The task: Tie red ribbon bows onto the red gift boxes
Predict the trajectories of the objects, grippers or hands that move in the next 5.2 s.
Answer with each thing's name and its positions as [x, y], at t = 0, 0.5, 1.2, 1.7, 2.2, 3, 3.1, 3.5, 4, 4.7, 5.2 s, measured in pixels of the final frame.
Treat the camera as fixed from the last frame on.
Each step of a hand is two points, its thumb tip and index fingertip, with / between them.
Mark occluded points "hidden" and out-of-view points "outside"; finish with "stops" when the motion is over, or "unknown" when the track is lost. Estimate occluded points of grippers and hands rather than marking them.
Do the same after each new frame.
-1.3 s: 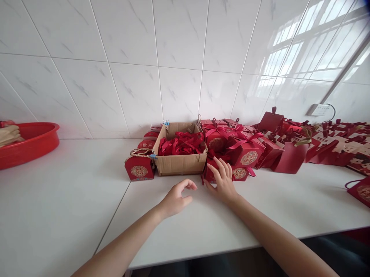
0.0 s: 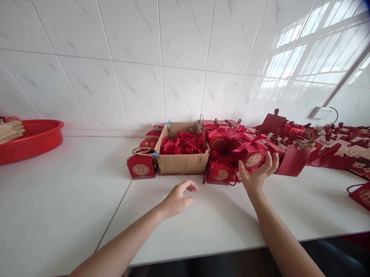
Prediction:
red hexagonal gift box with bow: [251, 155] [267, 151] [259, 154] [255, 150] [248, 154] stops
red gift box with rope handles: [142, 165] [142, 165] [142, 165] [142, 165] [142, 165] [142, 165] [142, 165] [142, 165] [139, 165] [140, 165] [127, 160]
left hand: [190, 199]/[197, 193] [190, 200]/[197, 194] [190, 199]/[196, 193] [190, 200]/[198, 194] [190, 201]/[198, 195] [192, 201]/[198, 197] [192, 201]/[199, 196] [191, 194]/[196, 191] [157, 166]/[153, 157] [147, 157]/[132, 154] [136, 154]/[109, 146]
right hand: [237, 163]/[263, 152] [255, 159]/[292, 157] [241, 163]/[276, 155] [236, 163]/[271, 153] [234, 161]/[259, 151] [222, 181]/[218, 183] [221, 181]/[218, 183] [219, 186]/[215, 188] [219, 190]/[214, 193] stops

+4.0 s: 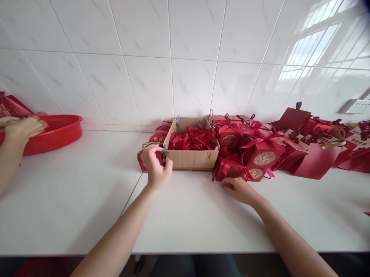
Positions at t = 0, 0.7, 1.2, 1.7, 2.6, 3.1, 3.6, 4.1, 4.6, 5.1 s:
red gift box with rope handles: [149, 158] [149, 159] [137, 154] hidden hidden [129, 150] [158, 180] [181, 185] [199, 188] [198, 183]
left hand: [166, 160]/[162, 152] [156, 151]/[142, 148] [145, 148]/[121, 139] unknown
right hand: [228, 188]/[223, 190] [227, 188]/[222, 190] [227, 188]/[222, 190] [227, 188]/[222, 190] [226, 188]/[222, 190] [226, 188]/[222, 190] [226, 188]/[222, 190] [226, 187]/[222, 189] [223, 189]/[220, 194] [218, 174]/[215, 178]

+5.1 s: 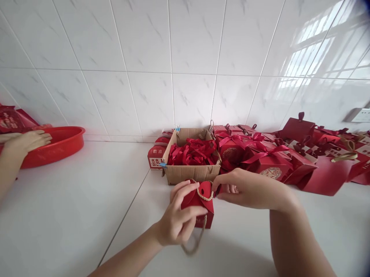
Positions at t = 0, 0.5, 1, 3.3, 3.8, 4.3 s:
red gift box with rope handles: [198, 205] [195, 205] [200, 206] [207, 205] [200, 206] [197, 202]
left hand: [191, 210]/[206, 213] [189, 194]/[187, 179] [188, 193]/[188, 181] [211, 207]/[217, 190] [203, 209]/[207, 194] [200, 190]/[204, 189]
right hand: [219, 195]/[217, 200] [215, 196]/[219, 198] [232, 179]/[230, 180] unknown

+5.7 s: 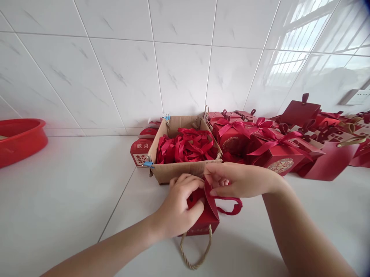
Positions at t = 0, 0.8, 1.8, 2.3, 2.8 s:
red satin ribbon: [231, 208] [226, 204] [221, 180] [244, 194] [270, 209]
left hand: [201, 199]/[210, 195] [198, 183]/[200, 193] [189, 182]/[189, 192] [194, 207]/[173, 217] [179, 191]/[181, 181]
right hand: [215, 194]/[215, 188] [217, 187]/[208, 185] [222, 166]/[220, 173] unknown

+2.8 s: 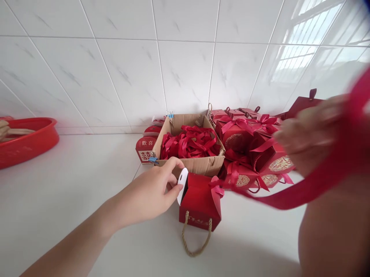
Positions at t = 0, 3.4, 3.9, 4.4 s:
red gift box with rope handles: [199, 202] [191, 199] [188, 199] [196, 202]
red satin ribbon: [269, 200] [133, 177] [132, 180] [169, 182]
right hand: [275, 119]/[267, 141] [218, 200]/[225, 198] [219, 191]/[229, 191] [237, 136]/[248, 157]

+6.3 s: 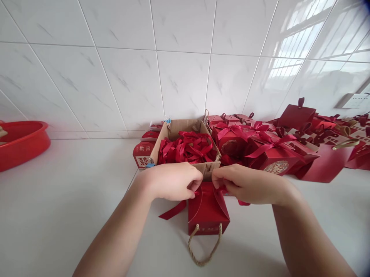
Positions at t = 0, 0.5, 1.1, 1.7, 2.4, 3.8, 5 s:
red gift box with rope handles: [208, 209] [209, 210] [208, 210] [208, 209] [209, 210] [210, 211] [215, 217]
red satin ribbon: [195, 194] [201, 194] [205, 192] [205, 192] [206, 191] [207, 194] [212, 201]
left hand: [191, 195]/[190, 195] [191, 197]/[193, 199] [188, 196]/[194, 198] [189, 196]/[193, 198] [189, 194]/[191, 198] [202, 196]/[188, 195] [205, 171]/[185, 180]
right hand: [230, 187]/[225, 192] [232, 205]/[219, 194] [221, 187]/[224, 192] [220, 185]/[226, 194] [218, 187]/[226, 195] [230, 195]/[228, 196] [229, 181]/[244, 191]

